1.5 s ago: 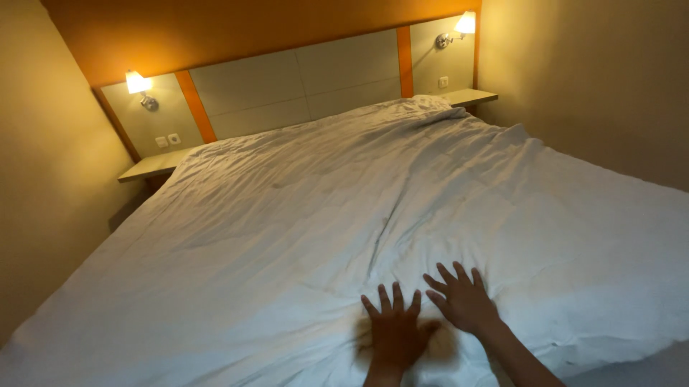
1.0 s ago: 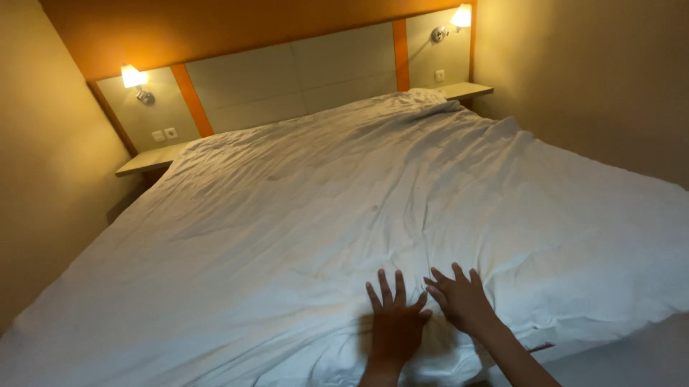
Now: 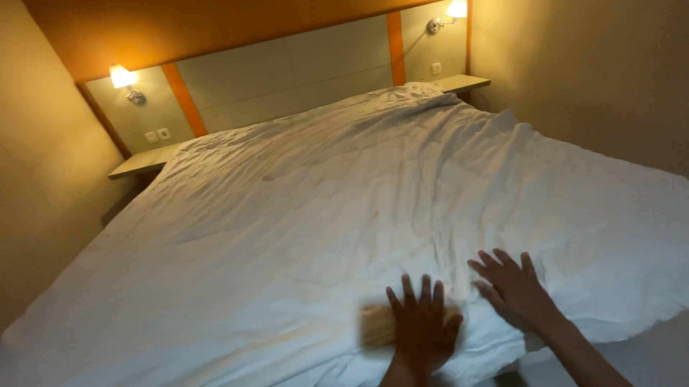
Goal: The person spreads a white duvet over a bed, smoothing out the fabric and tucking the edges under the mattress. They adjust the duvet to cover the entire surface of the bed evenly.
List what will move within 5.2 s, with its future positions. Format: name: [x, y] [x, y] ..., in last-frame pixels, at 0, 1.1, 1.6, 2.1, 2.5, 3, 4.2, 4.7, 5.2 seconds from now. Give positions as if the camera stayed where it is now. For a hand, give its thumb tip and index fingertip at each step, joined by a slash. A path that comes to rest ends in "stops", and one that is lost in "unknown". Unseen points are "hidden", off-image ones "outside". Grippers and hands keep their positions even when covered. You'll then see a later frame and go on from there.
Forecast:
white duvet: [353, 213] [356, 203] [356, 202] [362, 194] [359, 194] [365, 201] [378, 206] [401, 189] [401, 191]
left hand: [461, 318]/[437, 282] [510, 296]/[480, 261] [506, 297]/[472, 255] [517, 286]/[485, 244] [513, 279]/[483, 249] [498, 265]/[469, 237] [502, 258]/[485, 239] [515, 252]/[512, 238] [560, 247]/[553, 242]
right hand: [476, 286]/[469, 263] [506, 276]/[505, 247] [506, 280]/[506, 250] [513, 271]/[514, 245] [510, 273]/[511, 248] [510, 273]/[500, 234] [513, 235]/[501, 225] [542, 226]/[530, 218] [574, 227]/[558, 229]

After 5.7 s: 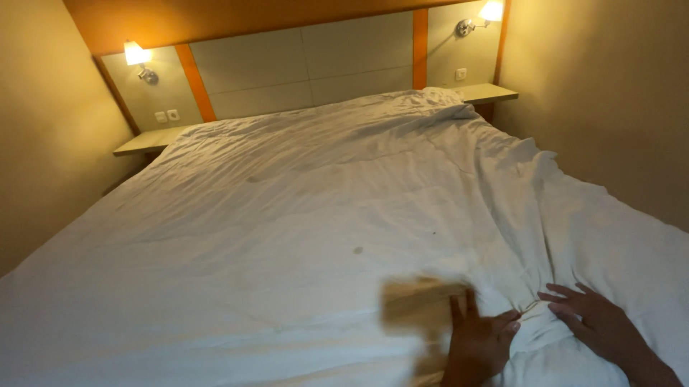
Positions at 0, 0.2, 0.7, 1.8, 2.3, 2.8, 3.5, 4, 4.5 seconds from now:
white duvet: [353, 221] [342, 219] [348, 218] [346, 218] [344, 219] [347, 220] [342, 222] stops
left hand: [518, 328]/[516, 314] [500, 321]/[499, 318] [420, 298]/[398, 273] [408, 297]/[407, 280] [412, 302]/[405, 283] [337, 313]/[316, 291] [304, 322]/[304, 309] [308, 335]/[306, 311] [301, 323]/[304, 314]
right hand: [554, 310]/[541, 299] [530, 299]/[519, 281] [443, 290]/[445, 254] [447, 282]/[439, 267] [450, 288]/[435, 276] [357, 320]/[352, 286] [352, 312]/[343, 302] [350, 327]/[343, 302] [355, 313]/[343, 304]

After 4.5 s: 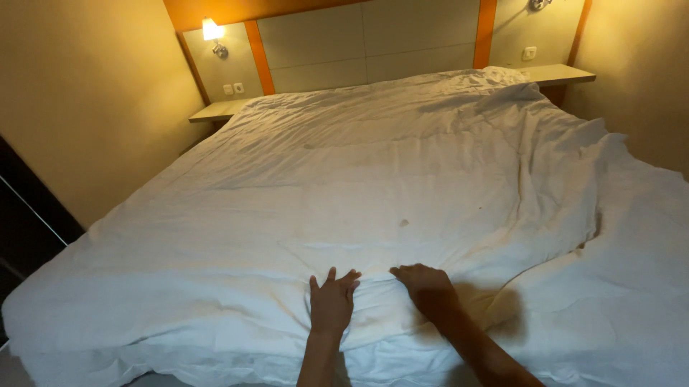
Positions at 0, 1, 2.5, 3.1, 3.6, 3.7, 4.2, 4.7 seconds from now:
white duvet: [398, 197] [399, 193] [389, 193] [389, 196] [388, 191] [384, 191] [387, 195] [396, 195]
left hand: [355, 281]/[358, 274] [304, 284]/[307, 274] [242, 294]/[240, 280] [344, 300]/[339, 268] [340, 289]/[344, 270] [338, 292]/[343, 273] [342, 299]/[335, 273] [404, 287]/[396, 264]
right hand: [407, 280]/[395, 270] [342, 288]/[340, 278] [296, 293]/[296, 280] [364, 304]/[359, 274] [371, 286]/[368, 264] [370, 288]/[364, 269] [391, 301]/[382, 280] [424, 283]/[418, 261]

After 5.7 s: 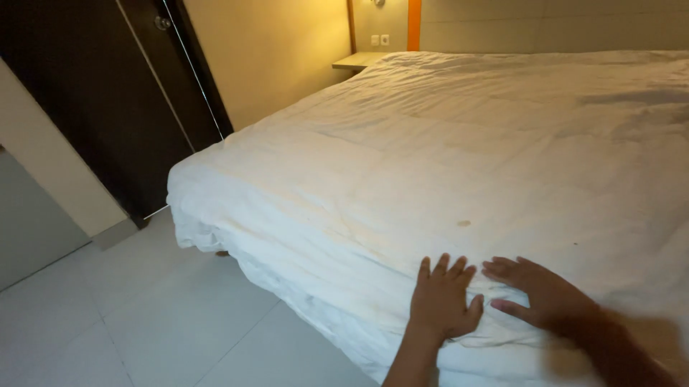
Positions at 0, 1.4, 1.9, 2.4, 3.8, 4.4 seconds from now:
white duvet: [474, 189] [484, 181] [498, 180] [486, 186] [495, 185] [482, 181]
left hand: [480, 298]/[470, 267] [485, 282]/[486, 270] [523, 287]/[515, 263] [545, 291]/[548, 268] [558, 300]/[551, 275] [551, 296]/[549, 274]
right hand: [496, 306]/[482, 268] [518, 284]/[512, 270] [538, 282]/[528, 272] [567, 298]/[562, 260] [581, 304]/[589, 281] [588, 301]/[599, 273]

